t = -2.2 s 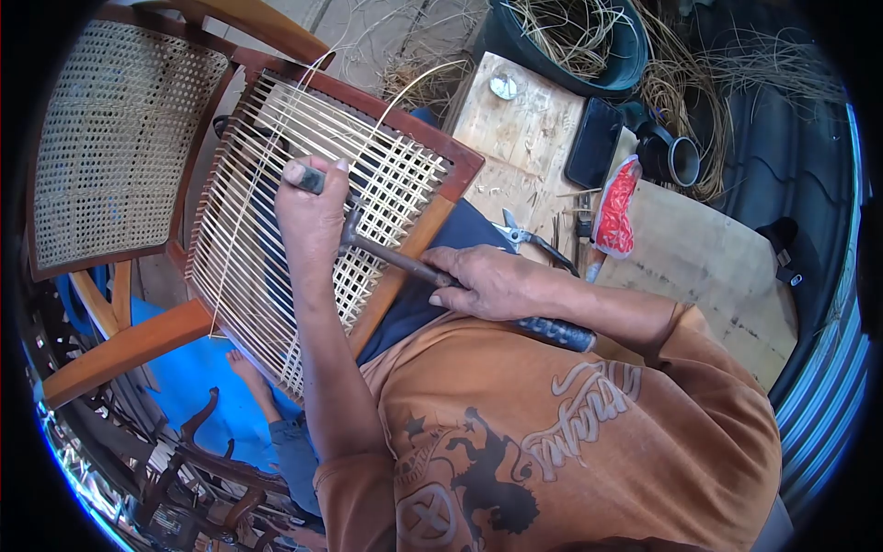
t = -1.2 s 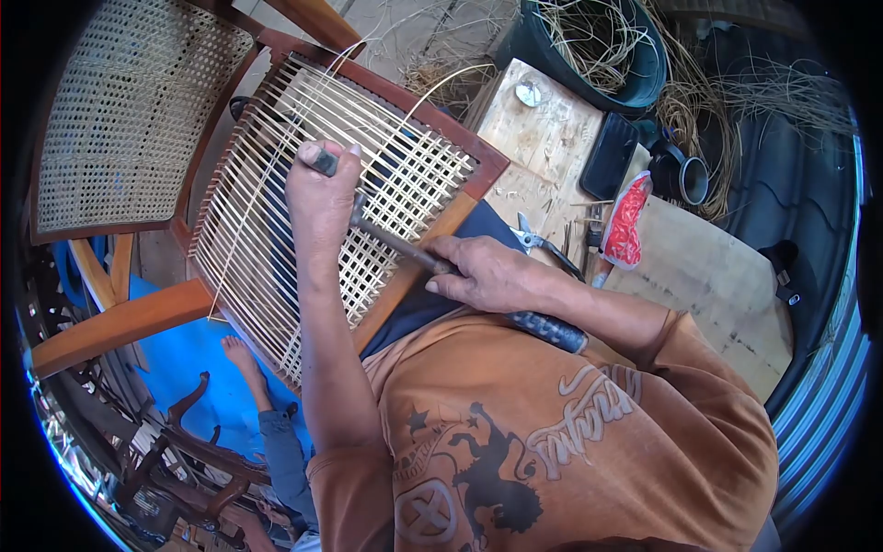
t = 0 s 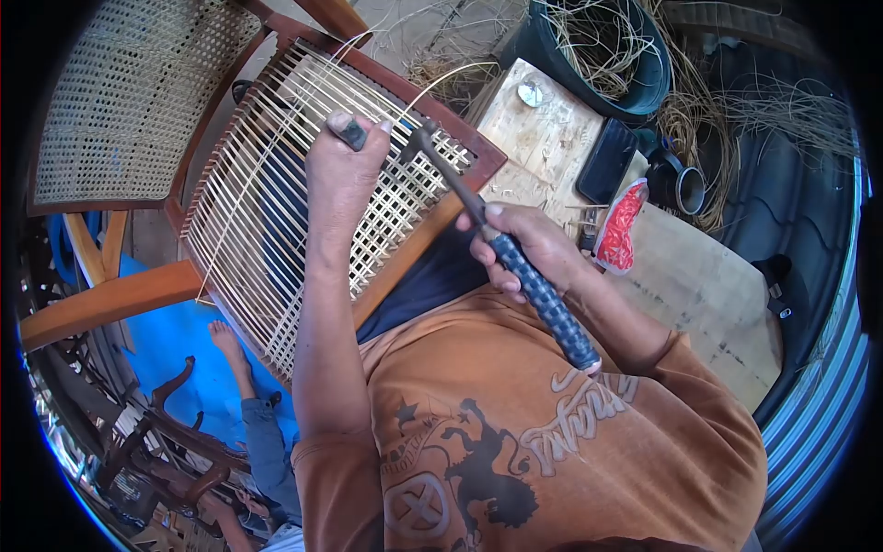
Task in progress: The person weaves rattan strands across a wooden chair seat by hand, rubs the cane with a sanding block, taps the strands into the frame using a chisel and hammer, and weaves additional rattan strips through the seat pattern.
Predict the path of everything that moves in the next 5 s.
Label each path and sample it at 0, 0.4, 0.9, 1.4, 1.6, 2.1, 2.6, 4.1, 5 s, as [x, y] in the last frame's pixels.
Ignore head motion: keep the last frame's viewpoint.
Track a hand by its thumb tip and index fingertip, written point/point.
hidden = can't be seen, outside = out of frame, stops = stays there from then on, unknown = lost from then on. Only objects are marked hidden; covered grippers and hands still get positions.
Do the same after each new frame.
hammer with blue wrapped grip: [497, 241] [508, 247] [502, 270] [501, 253] [495, 254] [504, 227] [492, 255] [565, 258] [389, 105]
chisel with grey handle: [357, 139] [337, 122] [391, 108] [394, 90] [415, 81] [430, 75] [301, 130] [376, 277] [308, 230]
left hand: [386, 127]/[374, 140] [370, 101]/[356, 110] [425, 98]/[408, 103] [428, 81]/[412, 89] [447, 78]/[428, 87] [457, 76]/[434, 84] [335, 111]/[322, 127] [414, 281]/[381, 245] [316, 235]/[301, 216]
right hand: [492, 206]/[466, 227] [491, 254]/[480, 224] [489, 287]/[474, 242] [493, 268]/[479, 234] [485, 265]/[474, 236] [489, 233]/[475, 189] [485, 271]/[469, 221] [552, 267]/[556, 258] [364, 126]/[381, 114]

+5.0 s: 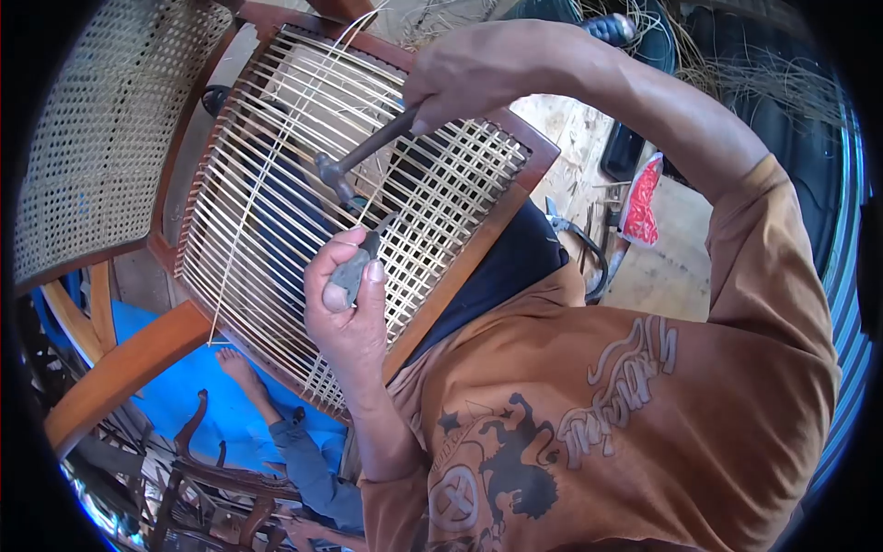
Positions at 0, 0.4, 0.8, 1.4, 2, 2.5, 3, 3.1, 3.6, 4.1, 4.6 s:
hammer with blue wrapped grip: [448, 99] [417, 130] [403, 115] [406, 103] [418, 102] [430, 94] [455, 94] [508, 61] [534, 133] [549, 187] [558, 226]
chisel with grey handle: [362, 258] [378, 254] [371, 247] [388, 222] [392, 225] [409, 207] [431, 208] [462, 241] [566, 275] [590, 257] [582, 197]
long thin rattan strand: [395, 166] [395, 166] [395, 166] [395, 166] [395, 166] [395, 166] [395, 166] [395, 166] [395, 166] [395, 166] [423, 120]
left hand: [372, 263]/[351, 244] [393, 247]/[377, 238] [384, 241]/[370, 230] [400, 218]/[389, 206] [407, 216]/[395, 205] [423, 202]/[409, 189] [449, 199]/[440, 187] [489, 226]/[474, 212] [556, 335]/[582, 317] [590, 325]/[618, 309] [351, 252]/[345, 247]
right hand: [424, 127]/[433, 109] [437, 129]/[417, 121] [426, 117]/[412, 109] [448, 101]/[437, 92] [456, 100]/[447, 89] [465, 94]/[457, 80] [484, 93]/[478, 72] [508, 76]/[498, 54] [590, 244]/[594, 239] [606, 221]/[579, 218] [581, 196]/[584, 179]

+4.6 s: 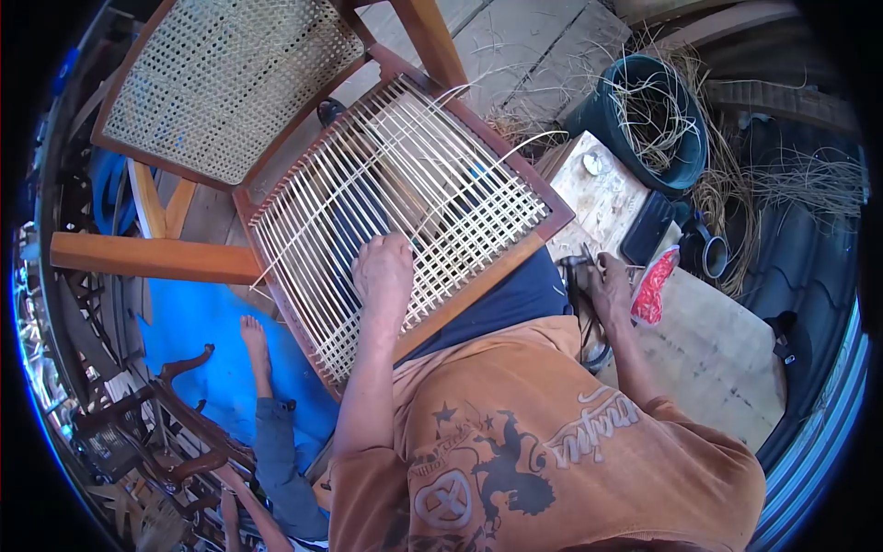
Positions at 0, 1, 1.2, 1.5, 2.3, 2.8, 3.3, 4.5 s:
left hand: [403, 247]/[399, 244] [434, 192]/[393, 175] [436, 195]/[392, 180] [437, 194]/[392, 175] [426, 184]/[420, 181] [435, 202]/[433, 209] [425, 207]/[426, 217] [420, 210]/[424, 221]
right hand: [595, 266]/[601, 253] [442, 174]/[452, 169] [443, 170]/[454, 168] [446, 171]/[453, 169] [454, 167]/[459, 167] [454, 172]/[459, 169] [446, 178]/[453, 174] [444, 181]/[447, 179]

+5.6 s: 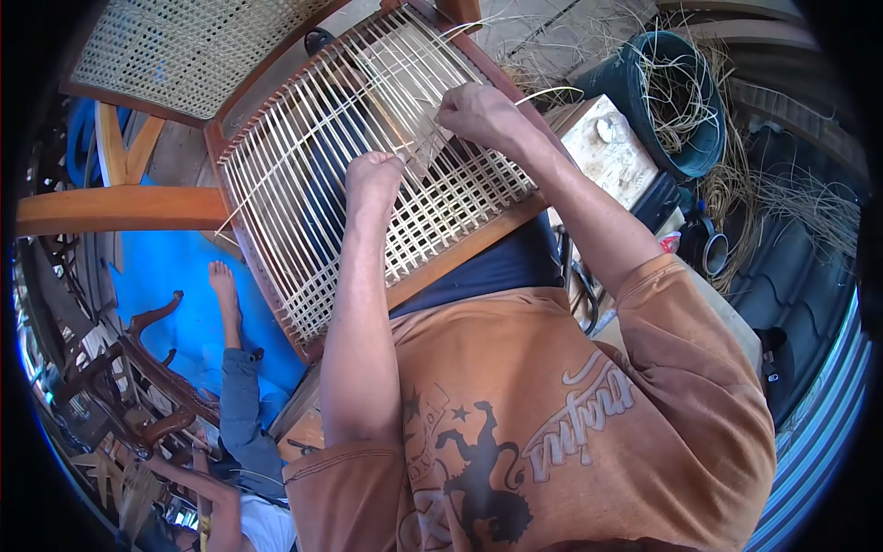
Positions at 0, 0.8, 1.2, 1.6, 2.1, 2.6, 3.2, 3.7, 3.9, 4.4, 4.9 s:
long thin rattan strand: [480, 120] [481, 122] [471, 128] [471, 128] [471, 128] [471, 128] [466, 100] [468, 120] [468, 119] [463, 118] [370, 171]

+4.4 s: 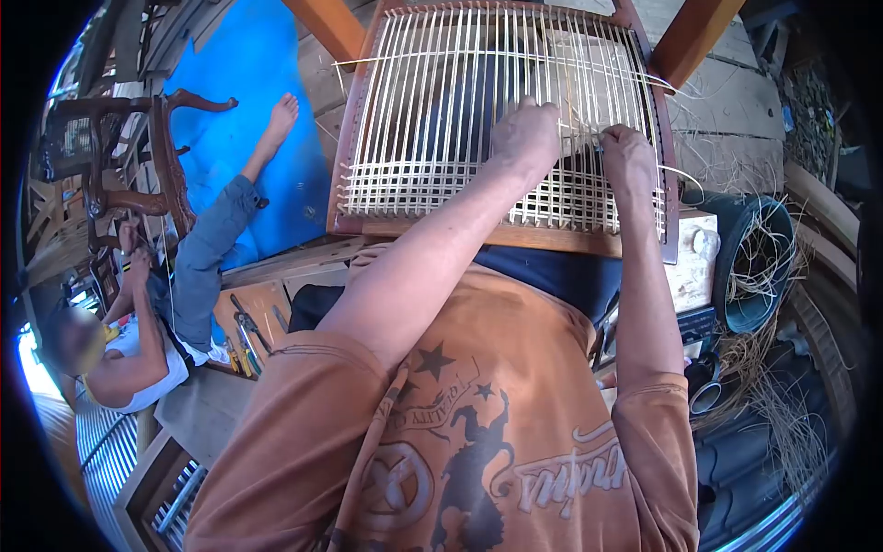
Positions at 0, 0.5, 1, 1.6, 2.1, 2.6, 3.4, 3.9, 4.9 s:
long thin rattan strand: [618, 146] [532, 121] [599, 138] [598, 142] [586, 139] stops
left hand: [545, 131]/[545, 128] [407, 98]/[404, 97] [547, 133]/[538, 140] [537, 140]/[537, 146] [529, 137]/[526, 146] [530, 139]/[525, 148] [521, 132]/[517, 140] [507, 134]/[503, 139] [493, 132]/[493, 138]
right hand: [603, 134]/[604, 136] [537, 95]/[536, 92] [593, 123]/[596, 126] [589, 123]/[592, 129] [573, 123]/[575, 126] [579, 129]/[578, 131] stops

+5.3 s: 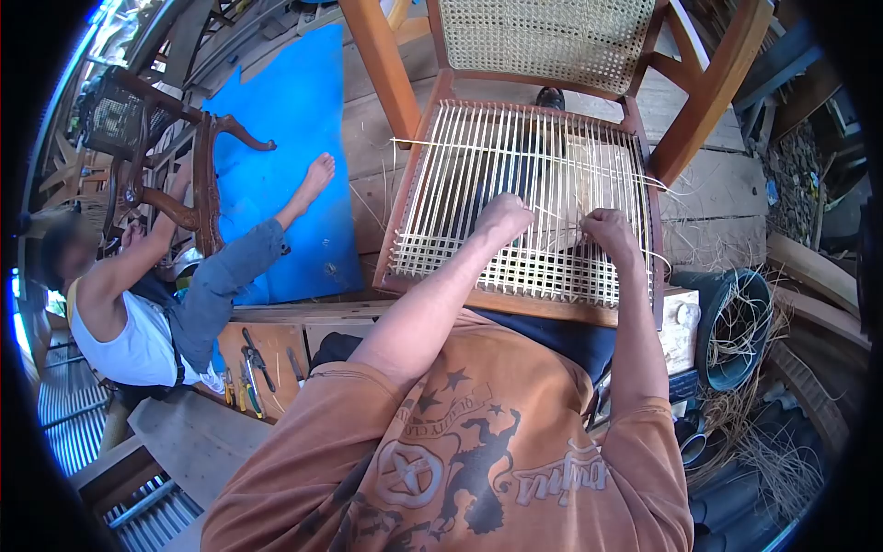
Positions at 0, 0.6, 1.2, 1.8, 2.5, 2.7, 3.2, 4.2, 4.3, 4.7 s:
long thin rattan strand: [590, 229] [584, 229] [532, 215] [572, 226] [566, 227] stops
left hand: [525, 220]/[523, 224] [518, 213]/[520, 209] [403, 184]/[401, 180] [523, 220]/[515, 225] [509, 219]/[509, 225] [507, 223]/[506, 227] [504, 226]/[505, 232] [512, 220]/[505, 223] [509, 219]/[504, 222] [506, 210]/[508, 212]
right hand: [580, 221]/[581, 225] [572, 219]/[575, 220] [529, 181]/[530, 183] [557, 212]/[559, 214] [556, 212]/[553, 212] stops

